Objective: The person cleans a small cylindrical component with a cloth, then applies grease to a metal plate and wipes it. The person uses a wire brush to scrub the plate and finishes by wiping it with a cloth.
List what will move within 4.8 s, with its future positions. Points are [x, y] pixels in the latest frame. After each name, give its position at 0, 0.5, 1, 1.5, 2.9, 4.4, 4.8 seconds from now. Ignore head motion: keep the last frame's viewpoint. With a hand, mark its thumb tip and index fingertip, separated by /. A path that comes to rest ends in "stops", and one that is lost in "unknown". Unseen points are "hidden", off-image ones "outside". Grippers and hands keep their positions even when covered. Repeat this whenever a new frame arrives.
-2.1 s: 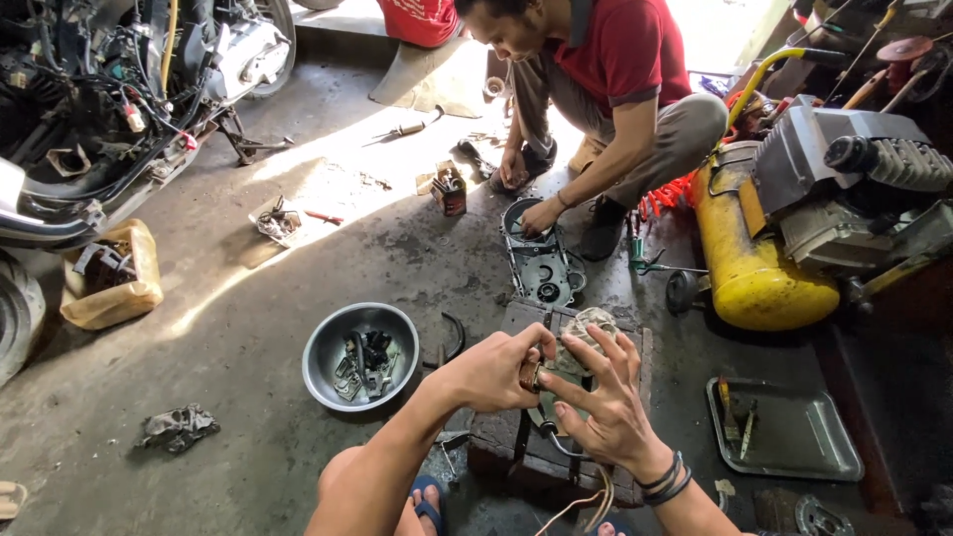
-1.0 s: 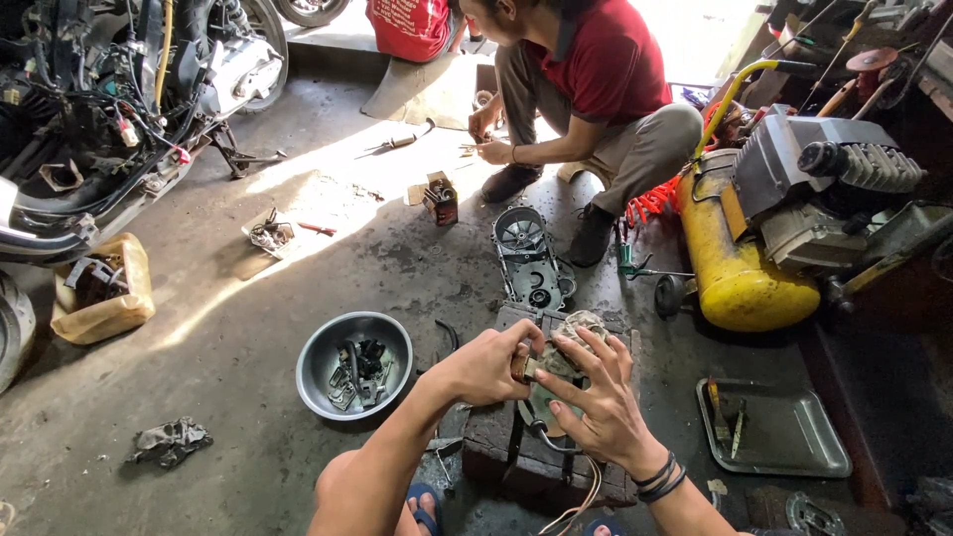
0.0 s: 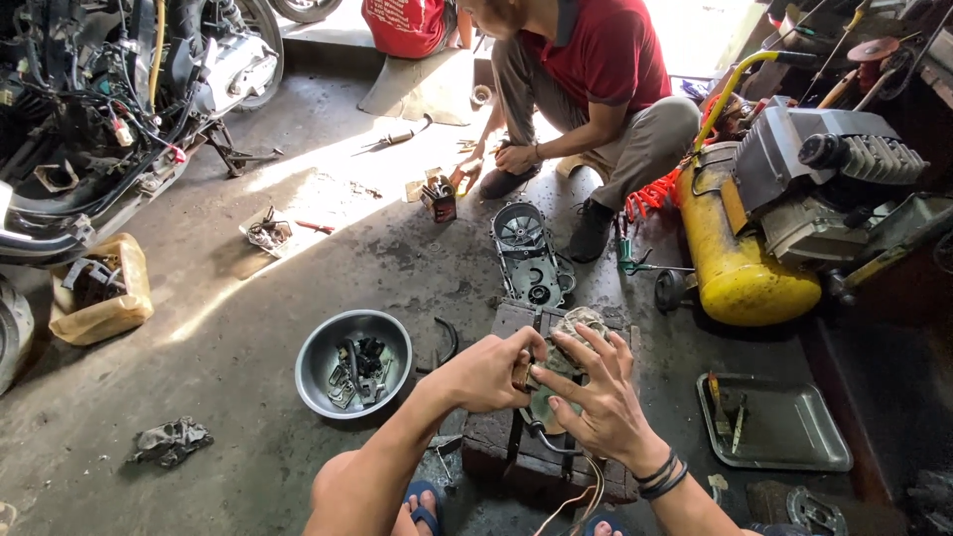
copper-wound coil with metal core and wires: [521, 374] [518, 371] [506, 370] [478, 367] [472, 377] [483, 385] [480, 379]
left hand: [523, 400]/[539, 361] [524, 398]/[533, 355] [497, 383]/[511, 350] [492, 369]/[473, 357] [472, 374]/[464, 356] [482, 379]/[476, 360] [477, 391]/[476, 347]
right hand: [552, 397]/[532, 374] [551, 397]/[532, 372] [593, 337]/[588, 304] [519, 394]/[527, 341] [517, 401]/[519, 356] [534, 412]/[525, 363] [588, 327]/[595, 277]

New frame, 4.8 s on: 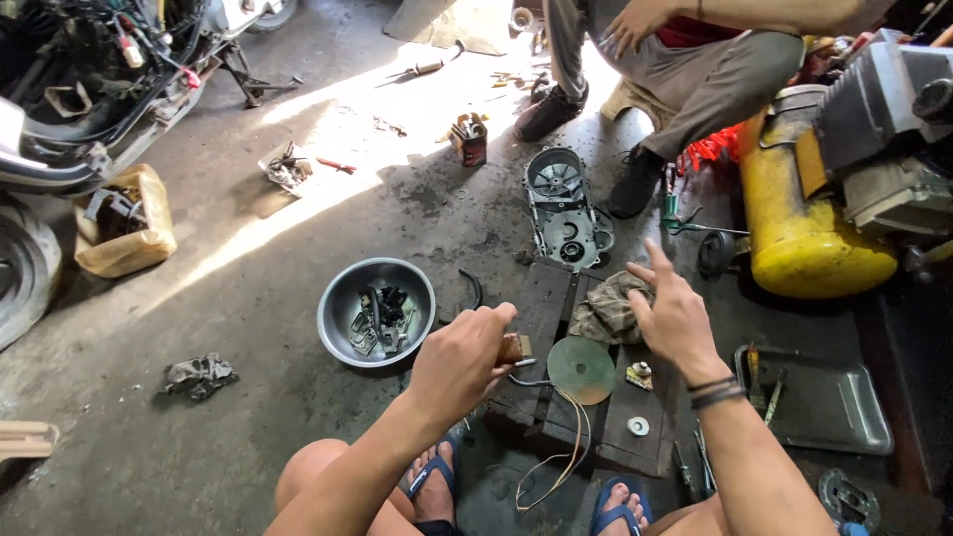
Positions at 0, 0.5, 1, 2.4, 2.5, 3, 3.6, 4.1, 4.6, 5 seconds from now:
left hand: [509, 360]/[510, 314] [512, 355]/[507, 313] [498, 348]/[503, 315] [522, 345]/[520, 314] [524, 346]/[521, 314] [522, 345]/[528, 319] [526, 349]/[536, 324] [534, 352]/[539, 324] stops
right hand: [633, 296]/[648, 240] [617, 311]/[618, 261] [531, 396]/[533, 335] [528, 400]/[526, 350] [536, 392]/[534, 344] [537, 395]/[533, 360] [539, 402]/[537, 363] [549, 393]/[548, 356] [544, 400]/[544, 361] [545, 393]/[546, 359]

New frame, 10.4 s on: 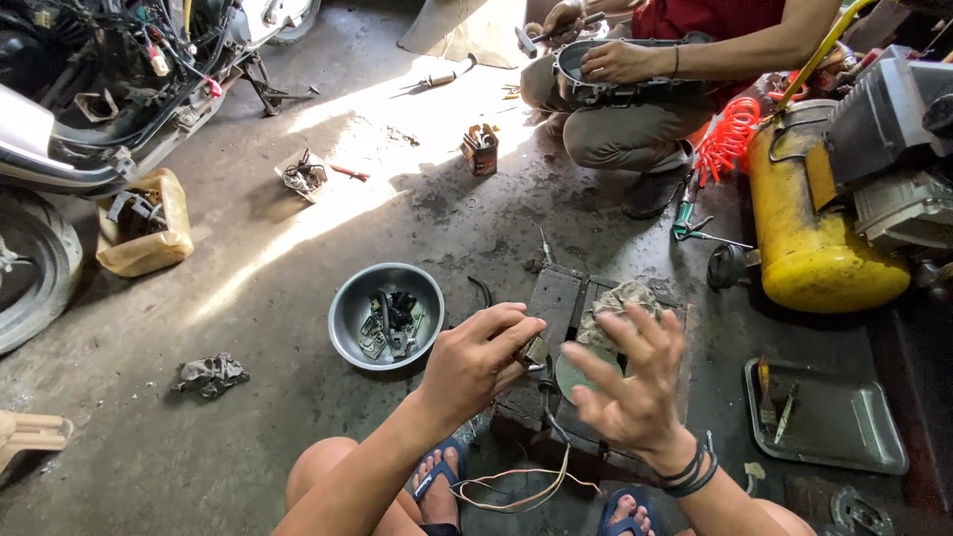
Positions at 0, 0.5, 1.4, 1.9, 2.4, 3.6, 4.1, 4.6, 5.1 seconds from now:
left hand: [523, 352]/[540, 325] [537, 347]/[547, 319] [546, 355]/[557, 324] [542, 354]/[552, 319] [540, 357]/[554, 319] [542, 343]/[542, 323] [546, 339]/[541, 323] [529, 361]/[543, 329] [529, 367]/[526, 363]
right hand: [574, 384]/[565, 350] [537, 393]/[552, 349] [572, 380]/[574, 352] [576, 377]/[560, 349] [576, 374]/[559, 343] [581, 377]/[567, 344] [573, 380]/[555, 353] [603, 379]/[593, 332] [561, 413]/[556, 368]

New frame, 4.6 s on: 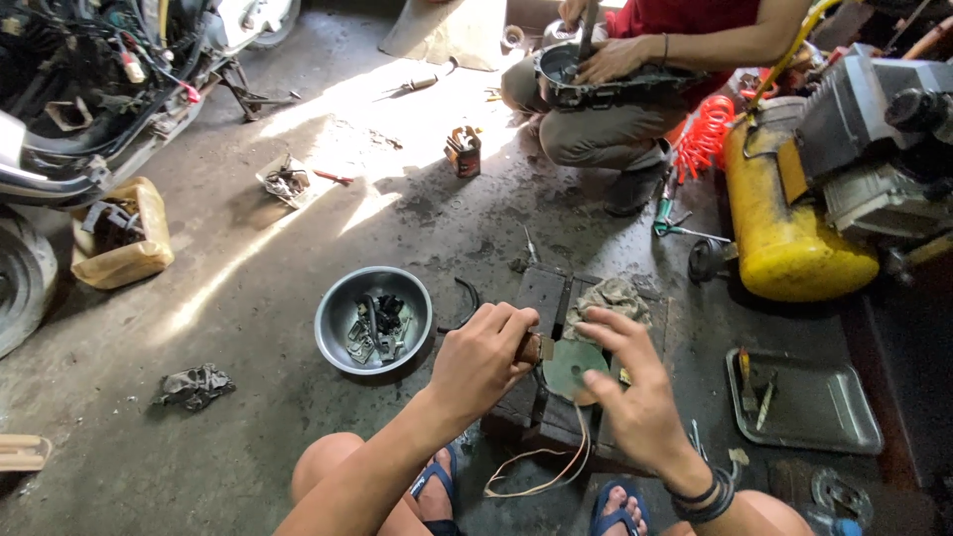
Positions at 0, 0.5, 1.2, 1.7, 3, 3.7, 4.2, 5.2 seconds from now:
copper-wound coil with metal core and wires: [533, 348] [530, 360] [534, 364] [537, 358] [539, 361] [529, 350] [526, 342] [562, 353]
dirty grey cloth rag: [610, 302] [610, 302] [610, 302] [610, 302] [610, 302] [610, 302] [602, 308] [585, 352]
left hand: [516, 358]/[529, 326] [516, 364]/[513, 360] [528, 367]/[520, 357] [530, 358]/[522, 352] [527, 357]/[523, 359] [530, 362]/[518, 339] [524, 352]/[520, 330] [567, 357]/[571, 322]
right hand: [589, 372]/[578, 327] [549, 408]/[542, 363] [553, 402]/[549, 361] [560, 405]/[552, 365] [560, 409]/[555, 359] [592, 387]/[591, 331] [635, 306]/[634, 303] [586, 331]/[576, 328]

